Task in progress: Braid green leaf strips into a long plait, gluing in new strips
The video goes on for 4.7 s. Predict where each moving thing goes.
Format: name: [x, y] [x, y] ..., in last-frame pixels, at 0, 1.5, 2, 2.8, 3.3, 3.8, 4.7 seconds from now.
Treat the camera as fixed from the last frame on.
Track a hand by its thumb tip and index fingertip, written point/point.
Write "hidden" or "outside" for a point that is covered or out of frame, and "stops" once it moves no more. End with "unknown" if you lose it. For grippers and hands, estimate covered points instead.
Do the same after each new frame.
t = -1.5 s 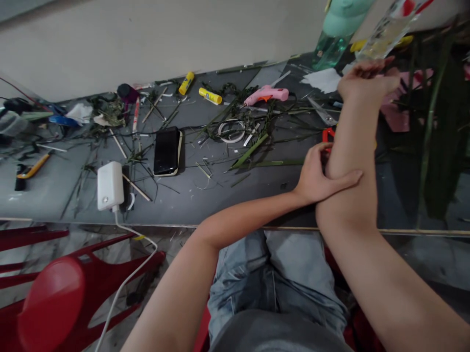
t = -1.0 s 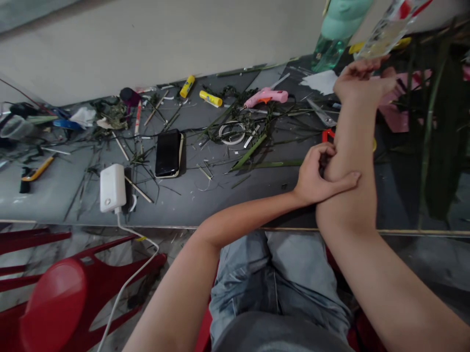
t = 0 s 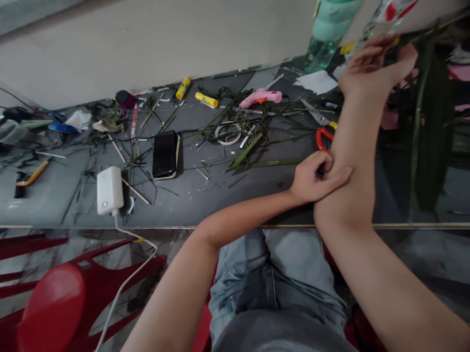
braided green leaf plait: hidden [286, 63] [222, 91] [243, 167] [249, 175] stops
left hand: [362, 173]/[324, 176] [258, 112]/[256, 77] outside/[224, 1] [251, 119]/[254, 138] [241, 136]/[232, 146] [217, 122]/[213, 123] [233, 102]/[239, 106]
right hand: [407, 40]/[392, 27] [300, 38]/[291, 50] [307, 6]/[288, 28] [299, 115]/[298, 127] [372, 121]/[375, 114] [368, 129]/[364, 119] unknown

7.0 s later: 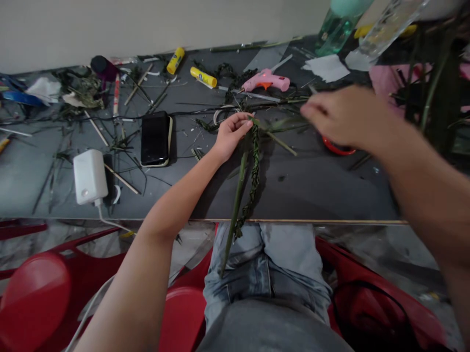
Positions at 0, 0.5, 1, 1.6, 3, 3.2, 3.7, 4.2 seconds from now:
pink hot glue gun: [266, 80] [266, 80] [266, 80] [266, 80] hidden [299, 91] [298, 101] [297, 103]
left hand: [255, 119]/[254, 118] [252, 117]/[251, 115] [254, 120]/[253, 117] [260, 132]/[260, 123] [254, 124]/[251, 120] [253, 124]/[251, 118] [251, 122]/[250, 118] [250, 121]/[251, 118]

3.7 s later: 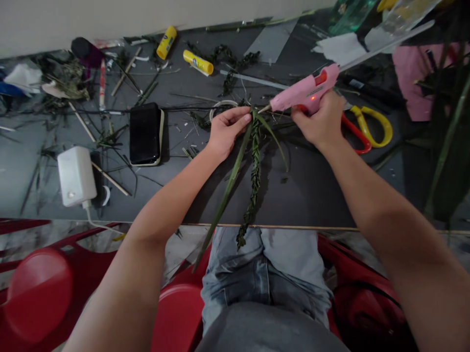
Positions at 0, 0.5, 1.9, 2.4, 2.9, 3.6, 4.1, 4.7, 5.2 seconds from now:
pink hot glue gun: [305, 91] [304, 93] [306, 94] [307, 93] [318, 85] [294, 67] stops
left hand: [250, 116]/[250, 111] [250, 115]/[251, 111] [248, 113]/[247, 109] [249, 113]/[244, 108] [249, 114]/[245, 110] [244, 107]/[242, 109] [254, 115]/[250, 107] [259, 118]/[252, 112] [260, 122]/[254, 114]
right hand: [291, 112]/[303, 104] [289, 114]/[299, 104] [289, 115]/[299, 106] [297, 112]/[302, 98] [300, 108]/[310, 97] [267, 126]/[268, 125] [272, 115]/[278, 119] [267, 124]/[277, 133] [266, 122]/[277, 134]

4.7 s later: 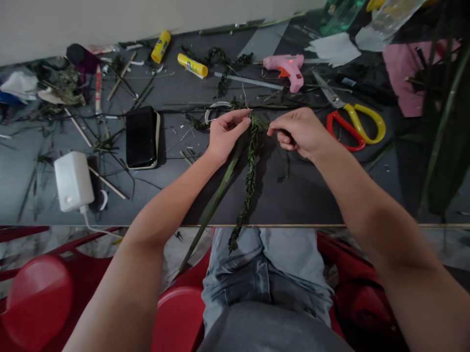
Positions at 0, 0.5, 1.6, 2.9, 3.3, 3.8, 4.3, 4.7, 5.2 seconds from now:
left hand: [253, 118]/[247, 112] [255, 122]/[248, 114] [252, 129]/[255, 111] [256, 131]/[257, 116] [256, 130]/[258, 116] [255, 131]/[257, 115] [256, 132]/[257, 117] [256, 132]/[257, 117] [257, 133]/[261, 119]
right hand: [262, 124]/[272, 132] [260, 122]/[272, 133] [257, 120]/[266, 134] [256, 120]/[266, 136] [254, 119]/[269, 137] [269, 107]/[273, 136] [255, 126]/[264, 138] [260, 126]/[267, 138] [259, 122]/[270, 138]

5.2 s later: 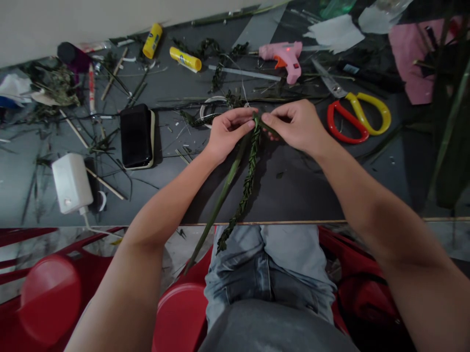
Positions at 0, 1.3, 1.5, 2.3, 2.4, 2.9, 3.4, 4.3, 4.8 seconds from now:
braided green leaf plait: [248, 182] [246, 184] [246, 183] [246, 182] [246, 182] [240, 176] [242, 177] [244, 184] [243, 182]
long green leaf strip: hidden hidden hidden hidden hidden hidden [300, 140] [340, 155] [385, 141]
left hand: [253, 128]/[257, 113] [252, 119]/[254, 112] [253, 118]/[252, 112] [253, 116]/[260, 112] [254, 118]/[257, 110] [236, 104]/[237, 96] [252, 127]/[256, 115] [276, 145]/[280, 138] [248, 130]/[253, 127]
right hand: [255, 116]/[267, 132] [254, 125]/[257, 129] [251, 122]/[256, 127] [252, 123]/[256, 126] [251, 120]/[257, 127] [267, 130]/[272, 134] [272, 134]/[273, 132] [318, 143]/[303, 136] [335, 140]/[314, 131]

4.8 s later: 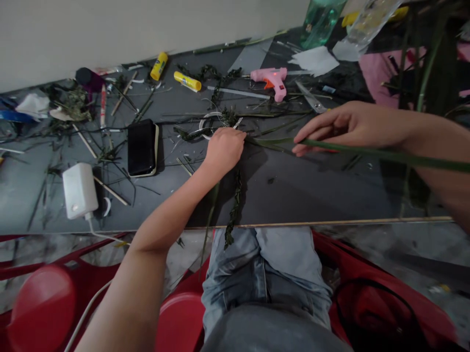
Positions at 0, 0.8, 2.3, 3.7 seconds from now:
pink hot glue gun: [271, 79] [271, 79] [307, 101] hidden
long green leaf strip: [352, 151] [279, 127] [291, 102] [300, 123]
left hand: [242, 141]/[246, 138] [252, 141]/[251, 147] [247, 134]/[241, 138] [248, 137]/[242, 139]
right hand: [309, 150]/[293, 143] [277, 72]/[268, 75] [288, 113]/[290, 97] unknown

